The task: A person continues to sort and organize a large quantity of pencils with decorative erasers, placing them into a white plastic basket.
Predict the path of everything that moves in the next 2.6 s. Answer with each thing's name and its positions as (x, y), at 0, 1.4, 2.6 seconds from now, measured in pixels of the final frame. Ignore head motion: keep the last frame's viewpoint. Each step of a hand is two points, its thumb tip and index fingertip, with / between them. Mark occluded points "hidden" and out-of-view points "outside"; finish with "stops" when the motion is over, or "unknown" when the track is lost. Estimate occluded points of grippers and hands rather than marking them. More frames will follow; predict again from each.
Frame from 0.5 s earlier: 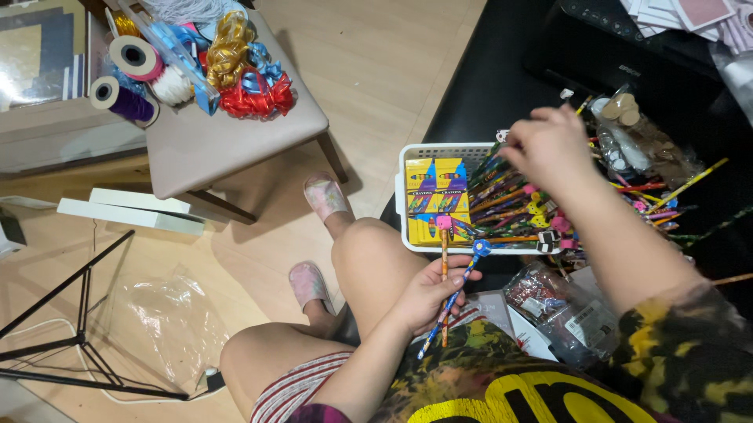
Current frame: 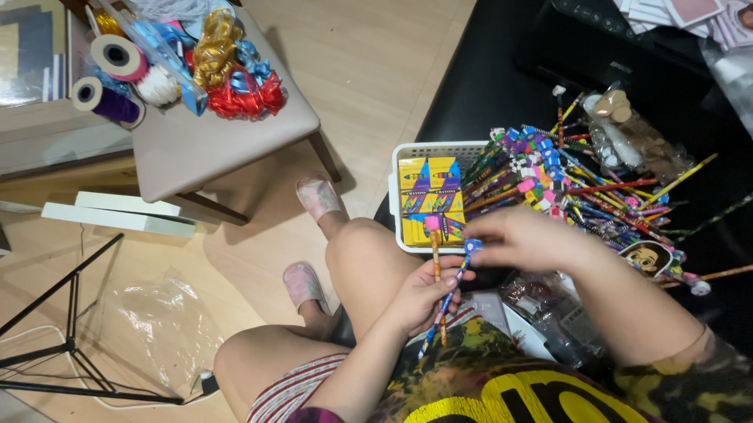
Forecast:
orange pencil with pink eraser: (438, 275) (457, 285) (492, 201)
left hand: (459, 288)/(466, 268) (472, 301)/(481, 276) (471, 309)/(471, 271)
right hand: (472, 252)/(464, 235) (485, 243)/(477, 217) (512, 198)/(532, 190)

